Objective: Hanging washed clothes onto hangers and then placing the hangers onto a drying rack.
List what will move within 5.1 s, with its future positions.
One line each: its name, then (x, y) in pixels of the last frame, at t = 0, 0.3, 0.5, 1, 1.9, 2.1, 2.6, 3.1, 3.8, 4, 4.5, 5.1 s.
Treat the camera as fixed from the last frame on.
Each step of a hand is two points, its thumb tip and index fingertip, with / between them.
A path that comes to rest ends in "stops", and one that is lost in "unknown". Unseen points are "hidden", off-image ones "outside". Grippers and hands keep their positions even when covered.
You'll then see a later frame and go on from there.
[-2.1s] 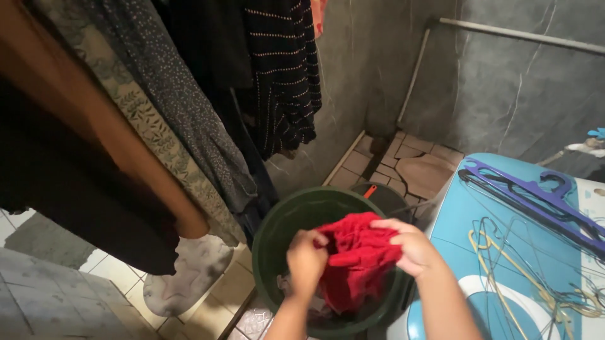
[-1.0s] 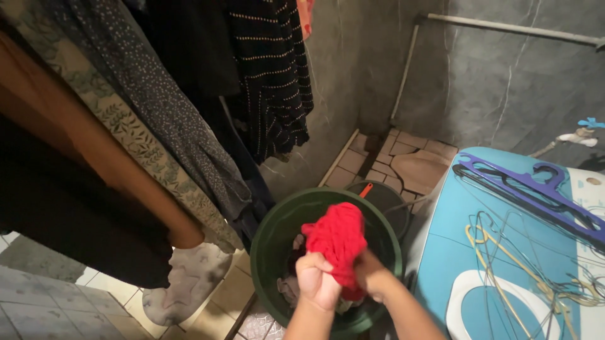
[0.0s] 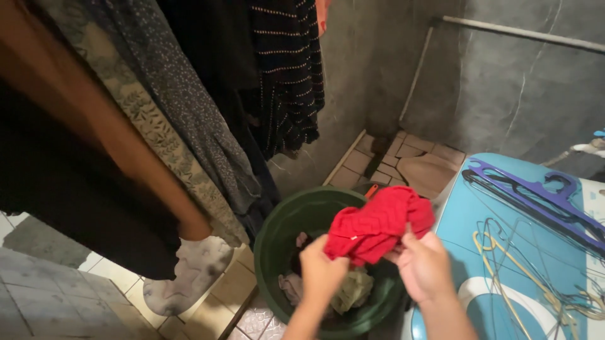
red shorts: (380, 225) (377, 239) (363, 241) (322, 248) (346, 231) (363, 251) (385, 240) (419, 288) (420, 293) (423, 296) (427, 301) (421, 309)
silver wire hanger: hidden hidden hidden hidden hidden hidden hidden (504, 310) (503, 313) (503, 316) (501, 312) (528, 319)
left hand: (345, 251)/(345, 235) (297, 245)/(305, 228) (290, 231)/(312, 213) (393, 270)/(375, 222) (339, 224)/(313, 218) (337, 249)/(328, 233) (376, 235)/(361, 226) (424, 272)/(414, 272) (428, 273)/(416, 270) (431, 274)/(418, 273) (440, 280)/(427, 277) (449, 279)/(436, 276)
right hand: (405, 227)/(395, 212) (446, 216)/(424, 213) (425, 237)/(419, 237) (365, 263)/(379, 222) (366, 254)/(351, 241) (391, 216)/(388, 214) (416, 228)/(423, 225) (521, 303)/(533, 303) (545, 314)/(547, 317) (548, 324)/(544, 323) (556, 325)/(545, 321) outside

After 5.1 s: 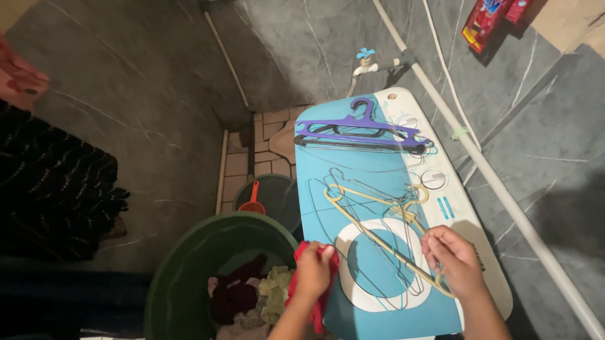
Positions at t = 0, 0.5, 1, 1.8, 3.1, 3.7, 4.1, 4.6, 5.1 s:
red shorts: (323, 288) (263, 294) outside (217, 299) (248, 312) (237, 298) (236, 285) (238, 265) (237, 258)
silver wire hanger: (388, 246) (348, 189) (242, 270) (119, 301) (144, 269) (187, 259) (189, 262) (246, 239) (254, 239)
left hand: (330, 247)/(323, 249) (247, 273)/(245, 274) (156, 297)/(147, 293) (214, 293)/(175, 281) (234, 308)/(214, 289) (159, 273)/(161, 269) (166, 273)/(169, 267) (200, 310)/(200, 308) (269, 326)/(250, 314)
right hand: (431, 239)/(424, 241) (348, 199)/(347, 209) (241, 286)/(246, 272) (132, 319)/(181, 302) (126, 269)/(136, 267) (178, 251)/(183, 251) (181, 258)/(183, 263) (241, 236)/(248, 236) (255, 240)/(255, 234)

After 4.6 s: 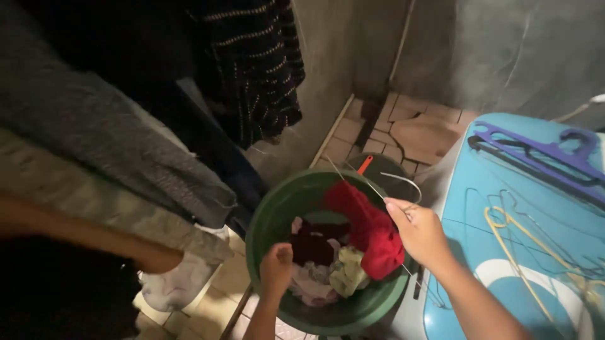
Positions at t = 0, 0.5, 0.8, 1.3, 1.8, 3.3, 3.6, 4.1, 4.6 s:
red shorts: (371, 231) (353, 223) (358, 223) (380, 231) (407, 264) (367, 280) (350, 210) (388, 304) (396, 284)
silver wire hanger: (390, 212) (377, 213) (382, 212) (399, 214) (413, 212) (385, 225) (373, 224) (403, 238) (411, 232)
pale pink underwear: (312, 281) (300, 287) (299, 282) (323, 261) (374, 237) (285, 260) (357, 291) (339, 292) (365, 226)
left hand: (291, 248)/(289, 246) (324, 294)/(310, 273) (317, 296)/(310, 287) (314, 256)/(316, 259) (364, 226)/(373, 215) (194, 224)/(196, 220) (375, 292)/(354, 232) (336, 267)/(343, 248) (366, 211)/(363, 192)
right hand: (391, 208)/(389, 210) (381, 216)/(379, 210) (387, 217)/(384, 213) (402, 216)/(397, 210) (402, 219)/(407, 188) (368, 244)/(384, 232) (354, 250)/(372, 236) (405, 228)/(396, 222) (418, 226)/(409, 233)

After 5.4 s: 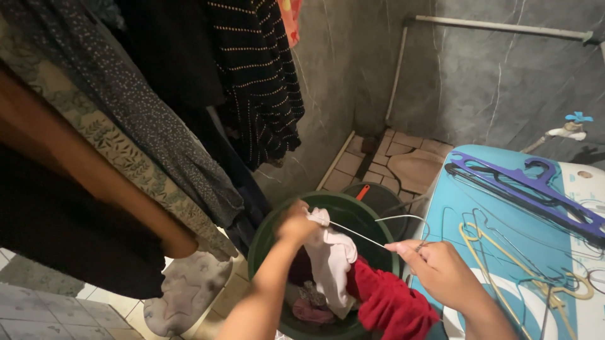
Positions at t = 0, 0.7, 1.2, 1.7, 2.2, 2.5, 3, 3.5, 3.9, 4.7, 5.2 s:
red shorts: (389, 302) (398, 304) (398, 306) (398, 297) (371, 259) (350, 252) (353, 235) (357, 242) (369, 259) (354, 250) (362, 247)
silver wire hanger: (395, 253) (394, 263) (398, 274) (410, 257) (382, 224) (367, 231) (365, 221) (372, 226) (379, 238) (376, 201) (380, 208)
pale pink underwear: (331, 260) (330, 281) (323, 260) (321, 266) (328, 207) (324, 206) (329, 197) (334, 199) (342, 206) (314, 176) (345, 180)
pale yellow underwear: (342, 294) (342, 294) (342, 294) (342, 294) (342, 294) (342, 294) (342, 294) (339, 288) (338, 262) (293, 246) (293, 241)
left hand: (320, 226)/(306, 207) (318, 242)/(302, 254) (302, 201)/(308, 205) (290, 223)/(288, 225) (291, 260)/(287, 264) (293, 295)/(294, 297) (334, 310)/(333, 307) (342, 292)/(342, 295) (324, 250)/(322, 240) (253, 244)/(237, 216) (261, 219)/(292, 212)
right hand: (402, 248)/(403, 263) (401, 259)/(389, 262) (406, 267)/(397, 268) (417, 250)/(407, 251) (387, 229)/(380, 227) (366, 235)/(362, 230) (367, 227)/(361, 221) (373, 231)/(368, 224) (374, 245)/(372, 239) (366, 214)/(373, 208) (367, 220)/(378, 214)

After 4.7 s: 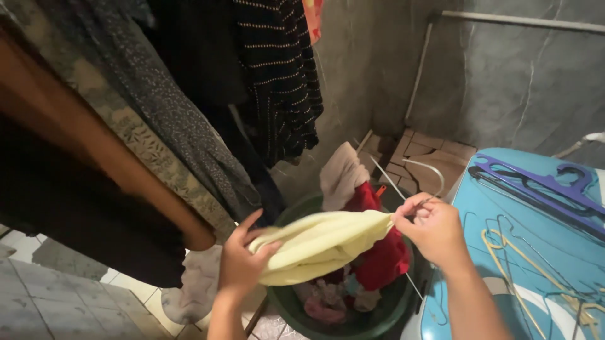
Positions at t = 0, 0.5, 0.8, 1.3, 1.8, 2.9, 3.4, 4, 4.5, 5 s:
red shorts: (380, 253) (388, 251) (375, 282) (384, 263) (370, 268) (388, 254) (420, 256) (373, 209) (328, 227) (319, 270)
silver wire hanger: (406, 206) (410, 213) (395, 228) (401, 213) (396, 214) (421, 202) (454, 206) (410, 182) (352, 197) (346, 235)
pale pink underwear: (342, 176) (375, 182) (339, 172) (347, 175) (336, 180) (369, 175) (410, 173) (348, 167) (286, 181) (264, 257)
pale yellow underwear: (320, 246) (320, 241) (345, 229) (332, 240) (372, 246) (327, 240) (347, 243) (375, 252) (386, 251) (426, 289)
left hand: (278, 240)/(263, 210) (288, 215)/(318, 211) (307, 204)/(348, 197) (284, 211)/(270, 207) (367, 239)/(361, 224) (251, 218)/(249, 204) (264, 236)/(272, 238) (366, 302)/(365, 280) (417, 256)/(423, 244) (445, 243)/(427, 245)
right hand: (395, 218)/(402, 212) (396, 224)/(407, 219) (372, 249)/(391, 235) (388, 224)/(401, 225) (384, 223)/(396, 224) (410, 225)/(424, 213) (436, 216)/(453, 209) (403, 198)/(414, 188) (351, 200)/(353, 205) (335, 232)/(328, 229)

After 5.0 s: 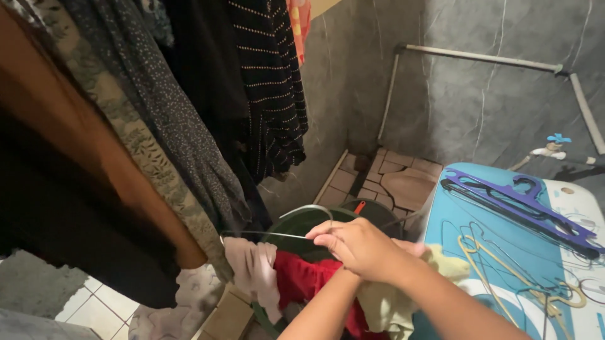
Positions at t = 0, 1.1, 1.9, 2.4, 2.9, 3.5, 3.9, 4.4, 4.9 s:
red shorts: (307, 279) (321, 256) (323, 261) (338, 270) (378, 264) (383, 277) (325, 279) (222, 331) outside
silver wire hanger: (331, 243) (340, 227) (361, 228) (356, 230) (377, 219) (377, 228) (310, 235) (144, 250) outside
pale pink underwear: (253, 269) (264, 247) (276, 237) (288, 252) (321, 246) (294, 252) (222, 302) outside outside
pale yellow underwear: (406, 293) (405, 311) (406, 310) (425, 317) (447, 281) (450, 294) (390, 259) (304, 279) (90, 310)
left hand: (420, 247)/(404, 251) (393, 289)/(389, 278) (358, 285)/(358, 284) (395, 299)/(400, 297) (329, 217)/(305, 191) (353, 229)/(355, 227) (275, 244)/(275, 248) (26, 310)/(1, 313) unknown
right hand: (321, 240)/(314, 239) (334, 219)/(328, 223) (357, 218)/(350, 227) (347, 219)/(342, 222) (373, 211)/(367, 215) (382, 223)/(369, 219) (385, 242)/(376, 239) (290, 220)/(291, 232) outside

